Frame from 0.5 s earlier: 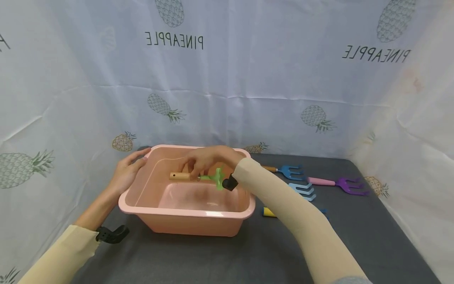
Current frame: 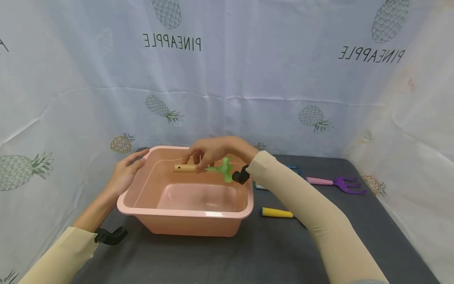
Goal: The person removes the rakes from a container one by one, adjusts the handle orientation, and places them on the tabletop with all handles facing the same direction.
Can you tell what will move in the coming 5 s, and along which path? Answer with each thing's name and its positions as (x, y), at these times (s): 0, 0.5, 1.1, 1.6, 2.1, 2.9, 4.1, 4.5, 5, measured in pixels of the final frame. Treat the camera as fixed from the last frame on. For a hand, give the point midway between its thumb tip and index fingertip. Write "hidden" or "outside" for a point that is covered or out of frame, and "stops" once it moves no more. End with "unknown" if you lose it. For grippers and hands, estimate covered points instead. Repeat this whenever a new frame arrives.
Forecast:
green hand rake with wooden handle: (207, 169) (223, 164) (240, 158) (270, 159) (296, 166) (330, 181) (348, 199) (346, 204) (342, 203)
right hand: (187, 171) (203, 166) (220, 159) (249, 161) (277, 167) (310, 183) (334, 201) (334, 205) (330, 205)

